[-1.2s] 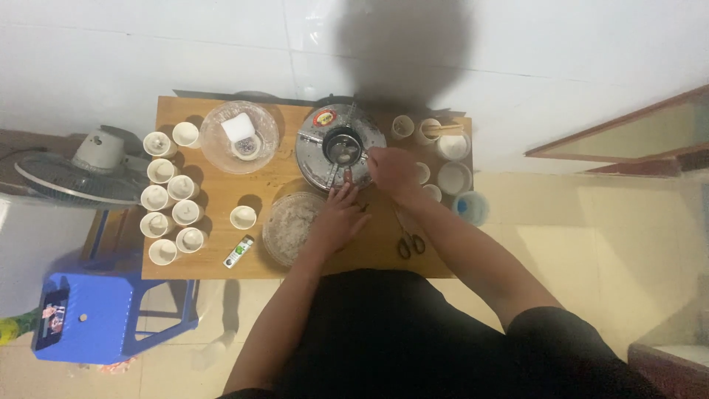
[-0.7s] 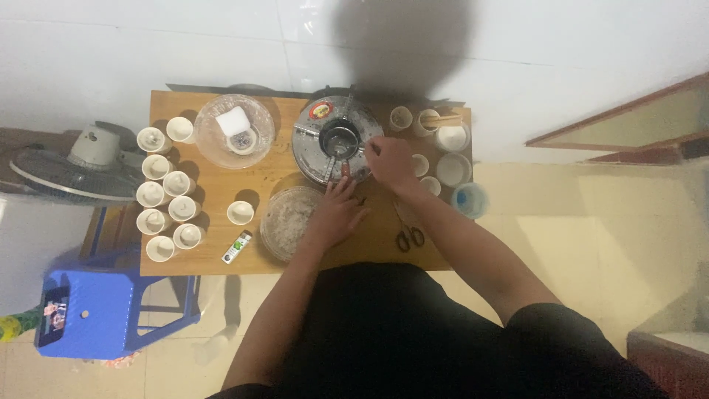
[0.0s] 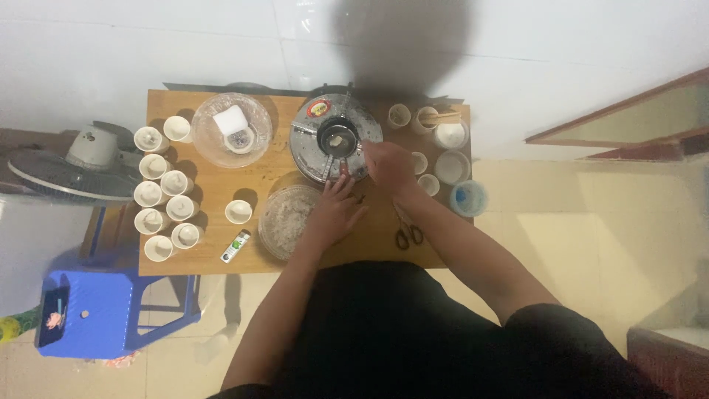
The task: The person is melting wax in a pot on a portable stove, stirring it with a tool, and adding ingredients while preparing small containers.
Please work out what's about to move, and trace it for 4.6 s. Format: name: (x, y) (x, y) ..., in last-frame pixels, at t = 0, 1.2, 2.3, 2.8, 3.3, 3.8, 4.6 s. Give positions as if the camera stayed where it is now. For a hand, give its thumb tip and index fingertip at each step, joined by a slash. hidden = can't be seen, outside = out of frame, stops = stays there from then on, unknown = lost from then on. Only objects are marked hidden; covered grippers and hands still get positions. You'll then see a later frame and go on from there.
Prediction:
small metal spoon: (353, 146) (380, 172) (456, 215) (423, 224) (381, 244) (357, 240) (321, 235)
left hand: (370, 207)/(359, 200) (361, 209)/(355, 198) (366, 214)/(357, 202) (369, 215)/(361, 204) (349, 205)/(353, 201) (335, 211)/(343, 211) (337, 208)/(352, 204)
right hand: (368, 150)/(377, 163) (381, 169)/(384, 181) (465, 234)/(458, 234) (440, 243)/(433, 243) (400, 260)/(394, 263) (343, 248)/(348, 262) (333, 236)/(327, 244)

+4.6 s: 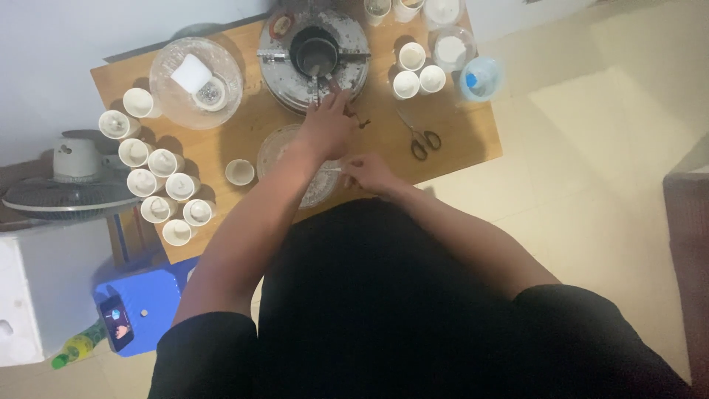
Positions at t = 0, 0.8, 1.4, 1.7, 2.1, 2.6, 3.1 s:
small metal spoon: (331, 170) (340, 172) (358, 176) (381, 168) (413, 147) (394, 92) (348, 45)
right hand: (344, 167)/(341, 176) (357, 168)/(355, 178) (382, 169)/(381, 181) (413, 164)/(410, 176) (448, 144)/(443, 155) (428, 87)/(430, 103) (373, 42)/(373, 59)

